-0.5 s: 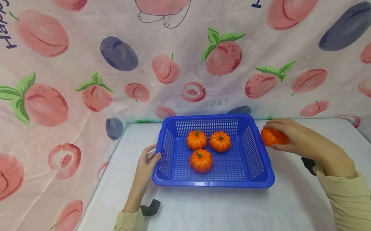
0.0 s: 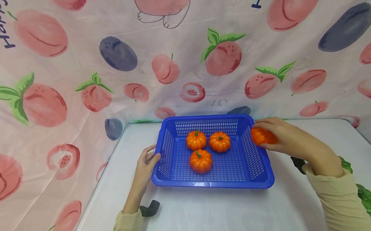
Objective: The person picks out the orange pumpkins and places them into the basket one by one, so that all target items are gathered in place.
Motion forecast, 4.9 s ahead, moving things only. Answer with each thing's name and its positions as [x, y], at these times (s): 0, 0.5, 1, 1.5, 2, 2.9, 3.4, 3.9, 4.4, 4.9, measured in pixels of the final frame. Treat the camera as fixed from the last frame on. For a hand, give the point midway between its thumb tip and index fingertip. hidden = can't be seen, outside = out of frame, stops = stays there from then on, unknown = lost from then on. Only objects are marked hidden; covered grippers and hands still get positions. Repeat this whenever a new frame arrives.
small orange pumpkin: [264, 136] [258, 136] [248, 140] [236, 147] [229, 152] [226, 159] stops
right hand: [258, 138] [253, 138] [242, 142] [230, 148] [224, 153] [220, 160] stops

